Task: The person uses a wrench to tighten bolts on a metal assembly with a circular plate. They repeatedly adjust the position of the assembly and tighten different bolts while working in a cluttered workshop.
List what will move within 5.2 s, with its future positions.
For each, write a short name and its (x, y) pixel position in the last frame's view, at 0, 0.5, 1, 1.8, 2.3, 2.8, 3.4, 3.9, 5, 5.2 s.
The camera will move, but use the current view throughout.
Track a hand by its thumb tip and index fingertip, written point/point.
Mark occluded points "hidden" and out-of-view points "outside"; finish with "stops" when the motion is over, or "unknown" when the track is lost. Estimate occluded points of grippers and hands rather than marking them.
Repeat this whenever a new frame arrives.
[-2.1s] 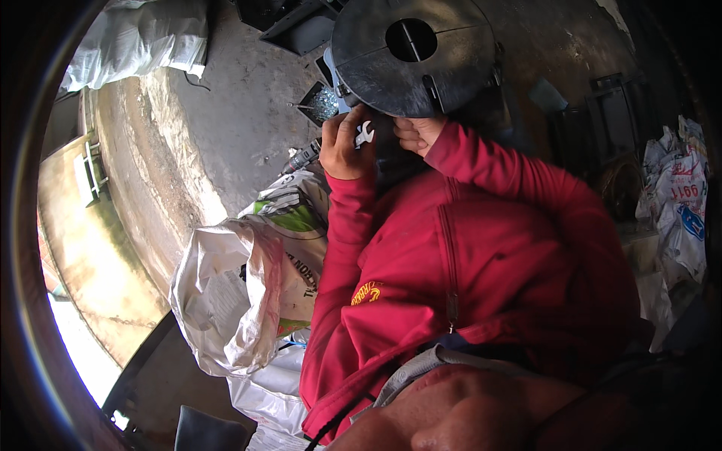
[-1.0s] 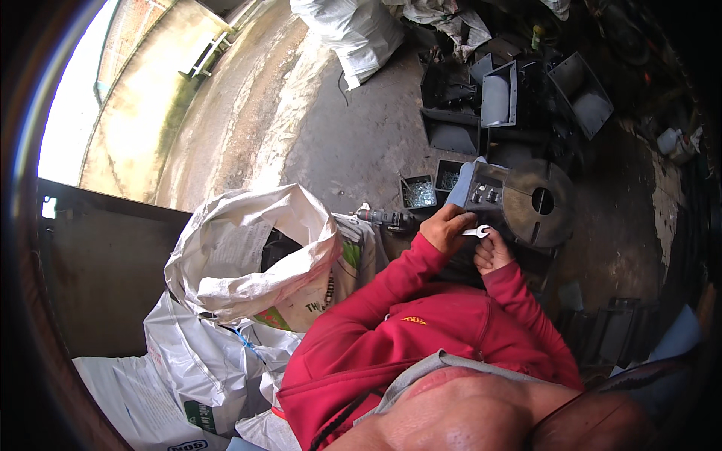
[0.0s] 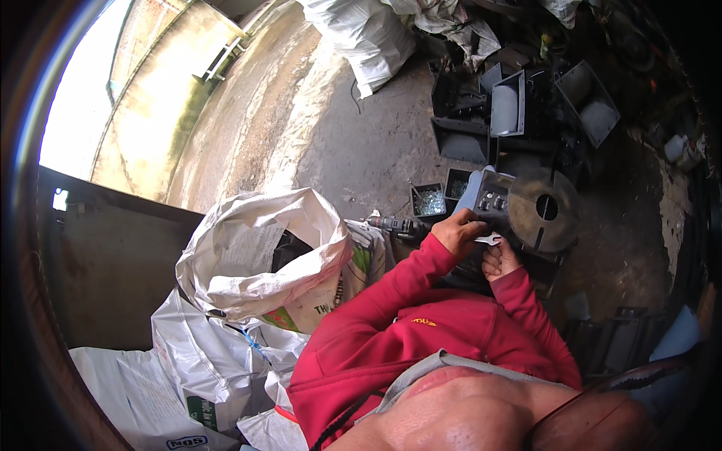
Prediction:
silver combination wrench: (478, 239) (470, 232) (436, 229) (478, 260) (486, 262) (456, 249) (485, 258) (470, 262) (476, 257) (448, 242)
left hand: (477, 237)/(479, 225) (475, 234)/(475, 223) (453, 230)/(460, 239) (483, 256)/(488, 274) (491, 256)/(495, 276) (467, 242)/(462, 257) (488, 247)/(493, 263) (474, 254)/(473, 266) (479, 237)/(481, 251) (464, 228)/(462, 242)
right hand: (495, 234)/(500, 247) (493, 233)/(499, 248) (489, 234)/(496, 252) (493, 234)/(501, 262) (500, 237)/(496, 264) (496, 234)/(502, 260) (503, 233)/(491, 259) (499, 235)/(499, 255) stops

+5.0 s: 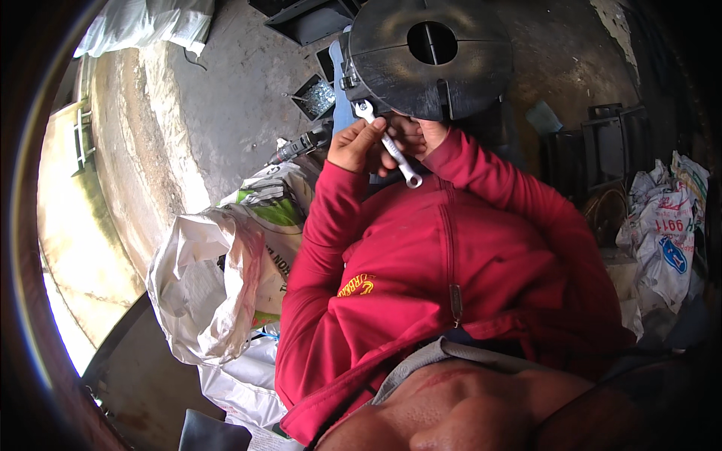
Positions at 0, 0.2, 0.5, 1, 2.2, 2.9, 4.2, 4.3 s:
silver combination wrench: (387, 142) (344, 147) (380, 156) (402, 138) hidden (286, 42) (416, 107) (417, 106)
black metal assembly with circular plate: (426, 61) (426, 61) (430, 61) (435, 63) (439, 131) (406, 88) (416, 51) (415, 49)
left hand: (375, 119)/(390, 131) (351, 121)/(360, 135) (371, 137)/(375, 150) (381, 117)/(398, 128) (347, 65)/(343, 67) (297, 40)/(298, 41) (438, 113)/(433, 98) (439, 112)/(434, 97)
right hand: (405, 100)/(409, 124) (402, 99)/(416, 122) (403, 98)/(414, 122) (405, 95)/(397, 124) (540, 188)/(533, 175) (514, 156)/(502, 136) (497, 91)/(487, 100) (499, 87)/(489, 97)

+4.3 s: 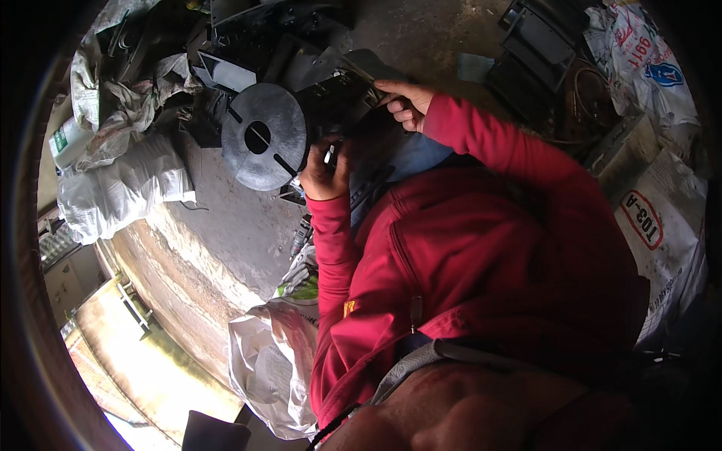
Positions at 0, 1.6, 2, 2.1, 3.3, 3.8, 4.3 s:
silver combination wrench: (329, 156) (357, 154) (363, 133) (370, 134) (379, 147) (356, 158) (363, 114)
left hand: (348, 147)/(336, 140) (368, 141)/(359, 123) (367, 117)/(359, 108) (369, 111)/(362, 102) (369, 120)/(367, 112) (356, 167)/(345, 136) (352, 147)/(360, 111)
right hand: (376, 90)/(380, 102) (380, 94)/(391, 99) (379, 90)/(389, 98) (378, 93)/(389, 102) (361, 96)/(377, 118) (368, 95)/(385, 113) (370, 97)/(382, 113)

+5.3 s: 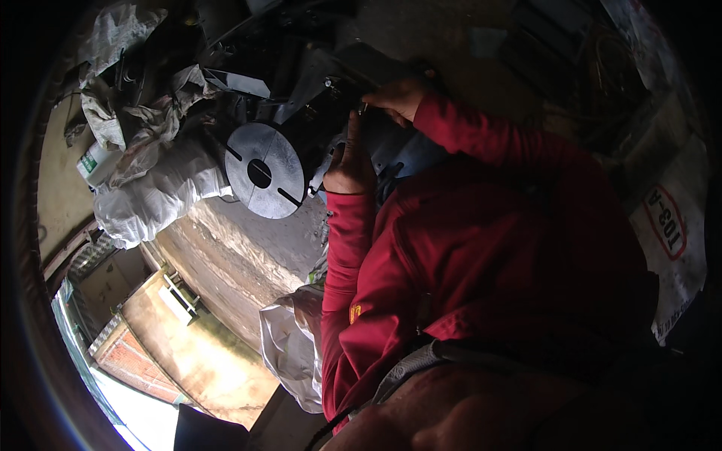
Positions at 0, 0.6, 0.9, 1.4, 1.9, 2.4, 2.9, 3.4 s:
silver combination wrench: (357, 122) (367, 115) (370, 114) (371, 116) (376, 116) (394, 106) (391, 108) (400, 107)
black metal assembly with circular plate: (300, 134) (298, 137) (299, 139) (298, 141) (304, 139) (312, 132) (316, 129) (314, 123)
left hand: (350, 144)/(352, 112) (370, 115)/(359, 107) (366, 116)/(357, 106) (368, 120)/(357, 110) (368, 123)/(361, 112) (387, 117)/(372, 105) (382, 117)/(372, 103) (386, 118)/(377, 97)
right hand: (360, 98)/(381, 116) (365, 97)/(390, 117) (369, 96)/(392, 114) (376, 96)/(399, 110) (378, 91)/(398, 109) (386, 84)/(393, 101) (391, 84)/(383, 92) (394, 81)/(387, 87)

